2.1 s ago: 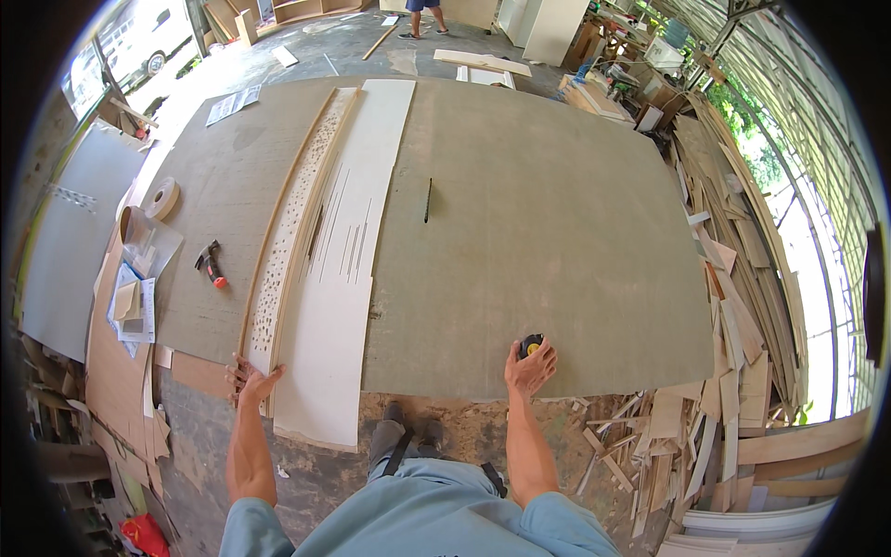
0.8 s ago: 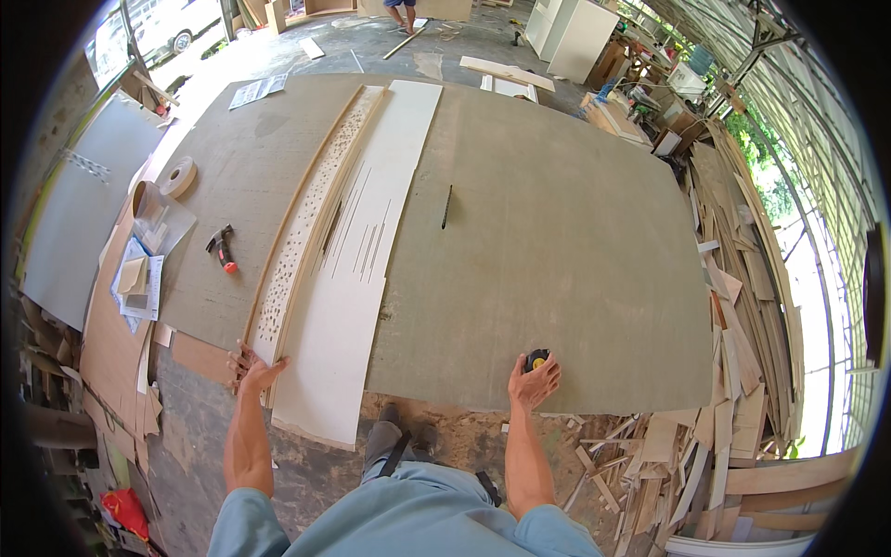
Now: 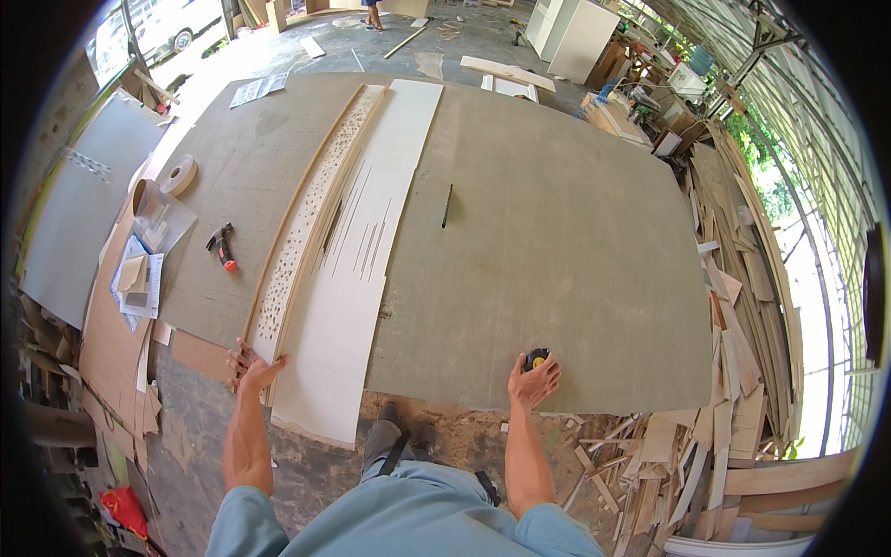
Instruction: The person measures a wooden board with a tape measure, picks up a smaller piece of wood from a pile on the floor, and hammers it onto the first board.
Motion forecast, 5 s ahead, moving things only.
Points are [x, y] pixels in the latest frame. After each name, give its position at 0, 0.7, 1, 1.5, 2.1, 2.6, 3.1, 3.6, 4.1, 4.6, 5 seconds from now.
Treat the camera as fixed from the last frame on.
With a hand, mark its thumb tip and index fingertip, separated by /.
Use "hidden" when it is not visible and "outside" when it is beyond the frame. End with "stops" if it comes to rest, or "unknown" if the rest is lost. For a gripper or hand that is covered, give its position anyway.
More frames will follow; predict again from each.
black and yellow tape measure: [536, 359] [537, 359] [537, 360] [539, 360] [538, 359] [538, 359] [537, 359] [537, 359] [539, 357] [544, 353] [526, 385]

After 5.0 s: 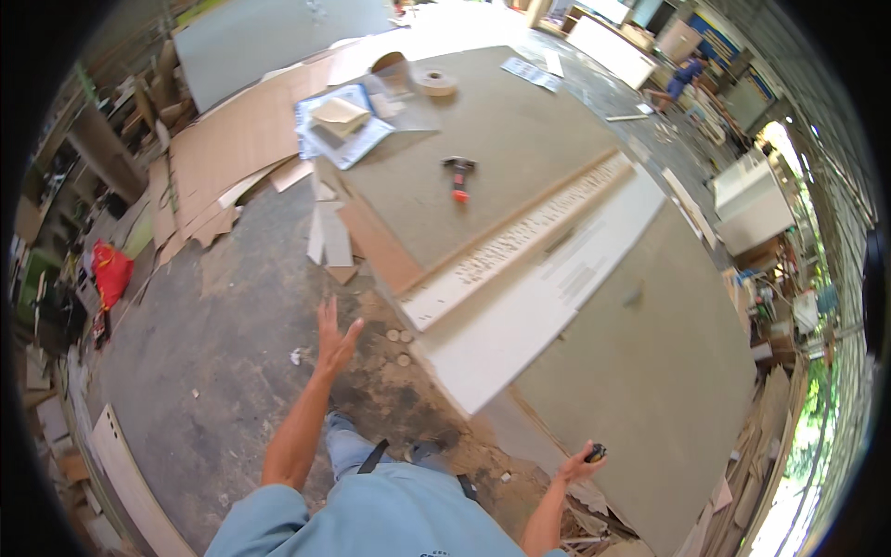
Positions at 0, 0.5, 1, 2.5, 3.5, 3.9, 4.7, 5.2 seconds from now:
black and yellow tape measure: [596, 453] [349, 304] [212, 208] [369, 27] [507, 11] [536, 17] [553, 13] [549, 6]
left hand: [363, 322]/[338, 300] [213, 345]/[219, 344] [200, 216]/[208, 210] [364, 27]/[371, 28] outside [528, 3]/[529, 7] [555, 13]/[556, 15] [549, 8]/[549, 10]
right hand: [595, 440]/[605, 449] [335, 306]/[353, 294] [203, 220]/[208, 193] [358, 25]/[375, 23] [498, 28]/[508, 29] [531, 14]/[536, 18] [558, 13]/[557, 15] [559, 7]/[558, 8]

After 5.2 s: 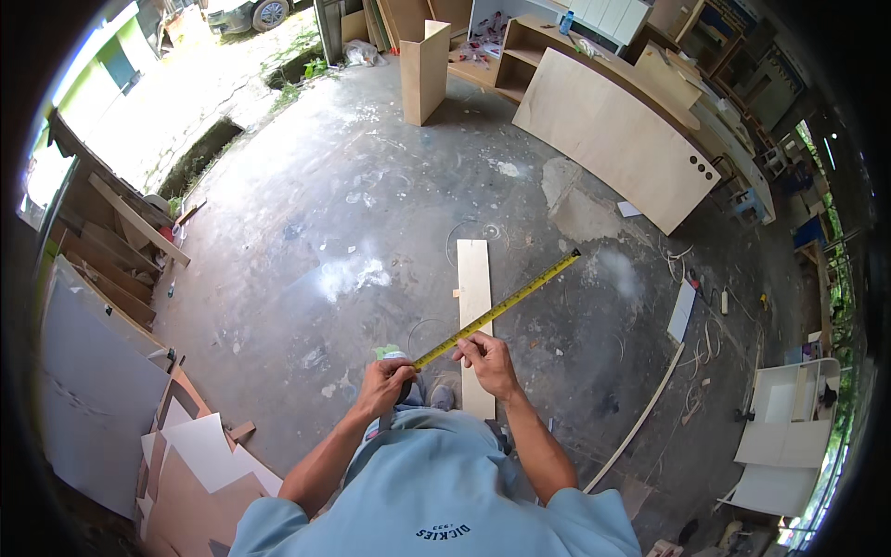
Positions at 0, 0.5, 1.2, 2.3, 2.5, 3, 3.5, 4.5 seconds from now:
black and yellow tape measure: [404, 379] [440, 177] [410, 95] [407, 78] [410, 80] [402, 80] stops
left hand: [410, 368]/[417, 370] [448, 172]/[449, 181] [415, 94]/[416, 101] [408, 85]/[409, 89] stops
right hand: [462, 342]/[458, 350] [506, 161]/[500, 171] [500, 72]/[497, 76] [450, 53]/[449, 57] stops

